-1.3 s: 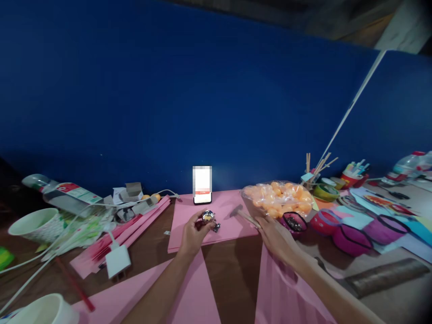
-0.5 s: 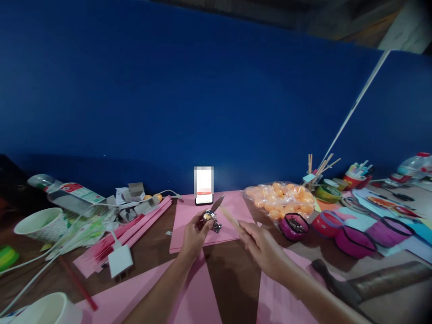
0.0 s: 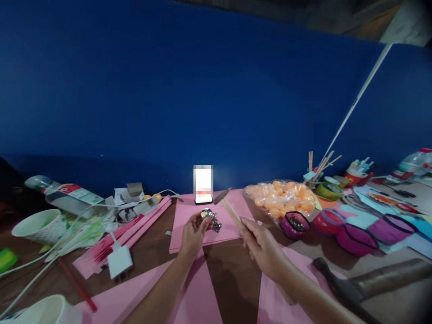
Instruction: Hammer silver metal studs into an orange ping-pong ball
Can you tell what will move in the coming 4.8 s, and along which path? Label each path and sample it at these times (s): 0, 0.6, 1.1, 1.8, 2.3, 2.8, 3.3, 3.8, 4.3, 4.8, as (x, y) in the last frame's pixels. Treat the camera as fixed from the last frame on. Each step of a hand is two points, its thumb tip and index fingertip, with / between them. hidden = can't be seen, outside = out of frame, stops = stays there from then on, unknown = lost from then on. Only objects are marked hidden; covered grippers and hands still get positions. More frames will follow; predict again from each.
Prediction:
orange ping-pong ball covered in silver studs: (206, 215) (205, 215) (209, 215) (211, 218) (211, 221) (212, 220) (213, 221) (203, 215) stops
small hammer with light wooden handle: (242, 227) (240, 228) (243, 228) (244, 229) (242, 236) (244, 232) (248, 225) (250, 222) (248, 224) (262, 231)
left hand: (209, 217)/(208, 212) (207, 216)/(208, 215) (211, 221)/(207, 208) (215, 224)/(208, 209) (217, 226)/(212, 213) (215, 226)/(211, 213) (216, 227)/(212, 216) (210, 218)/(201, 210) stops
right hand: (240, 231)/(238, 238) (239, 232)/(235, 238) (242, 231)/(240, 239) (246, 232)/(242, 239) (246, 237)/(241, 242) (245, 233)/(243, 241) (247, 231)/(244, 239) (255, 225)/(246, 214) (249, 223)/(240, 212) (223, 223)/(221, 227)

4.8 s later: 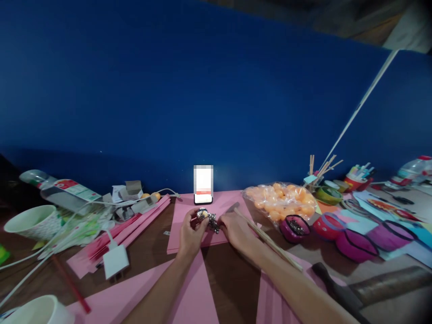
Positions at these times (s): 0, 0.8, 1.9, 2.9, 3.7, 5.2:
orange ping-pong ball covered in silver studs: (203, 215) (206, 217) (209, 217) stops
left hand: (208, 218)/(202, 209) (210, 220)/(203, 208) (213, 222)/(207, 210) (213, 222)/(207, 210) (215, 225)/(209, 211) (214, 227)/(211, 212)
right hand: (223, 224)/(221, 228) (222, 220)/(219, 219) (225, 216)/(222, 217) (222, 217)/(219, 219) (222, 218)/(219, 218) (218, 223)/(218, 225)

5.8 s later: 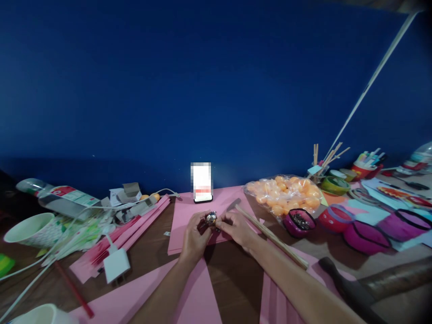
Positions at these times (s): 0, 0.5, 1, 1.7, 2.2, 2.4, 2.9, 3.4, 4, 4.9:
left hand: (213, 225)/(211, 212) (211, 227)/(212, 213) (213, 228)/(212, 212) (213, 229)/(214, 213) (216, 228)/(215, 213) (216, 226)/(212, 210) (209, 220)/(210, 212) (206, 219)/(209, 215) (211, 221)/(212, 213) (214, 223)/(214, 211)
right hand: (217, 222)/(217, 225) (217, 223)/(220, 226) (218, 223)/(220, 224) (217, 224)/(222, 219) (217, 222)/(221, 218) (218, 218)/(219, 215) (216, 223)/(215, 216) stops

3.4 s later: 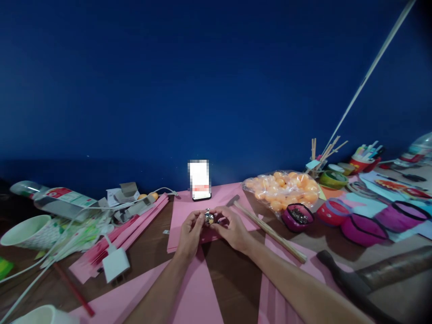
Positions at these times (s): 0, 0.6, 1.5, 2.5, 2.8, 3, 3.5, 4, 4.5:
orange ping-pong ball covered in silver studs: (209, 218) (210, 218) (209, 216) (196, 213) (198, 213) (200, 213) (202, 213) (203, 213) (206, 214)
left hand: (204, 216)/(207, 213) (209, 219)/(210, 210) (212, 221)/(212, 209) (190, 210)/(201, 212) (193, 212)/(202, 212) (195, 212)/(201, 210) (199, 213)/(199, 204) (199, 213)/(198, 202) (203, 214)/(201, 203)
right hand: (214, 225)/(211, 212) (213, 226)/(211, 212) (213, 225)/(213, 212) (221, 220)/(219, 222) (222, 220)/(220, 222) (224, 217)/(221, 217) (223, 216)/(219, 216) (219, 216)/(217, 217) (218, 217)/(214, 217)

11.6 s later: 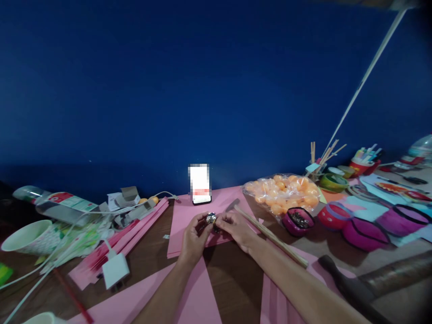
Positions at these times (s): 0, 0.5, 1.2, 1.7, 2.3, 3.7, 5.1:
small hammer with light wooden handle: (264, 229) (264, 229) (264, 229) (264, 229) (264, 229) hidden (254, 239)
right hand: (217, 221)/(219, 225) (217, 221)/(219, 223) (217, 222)/(219, 222) (217, 222)/(218, 223) (217, 222)/(219, 223) (221, 197)/(216, 197) (261, 251)/(250, 232)

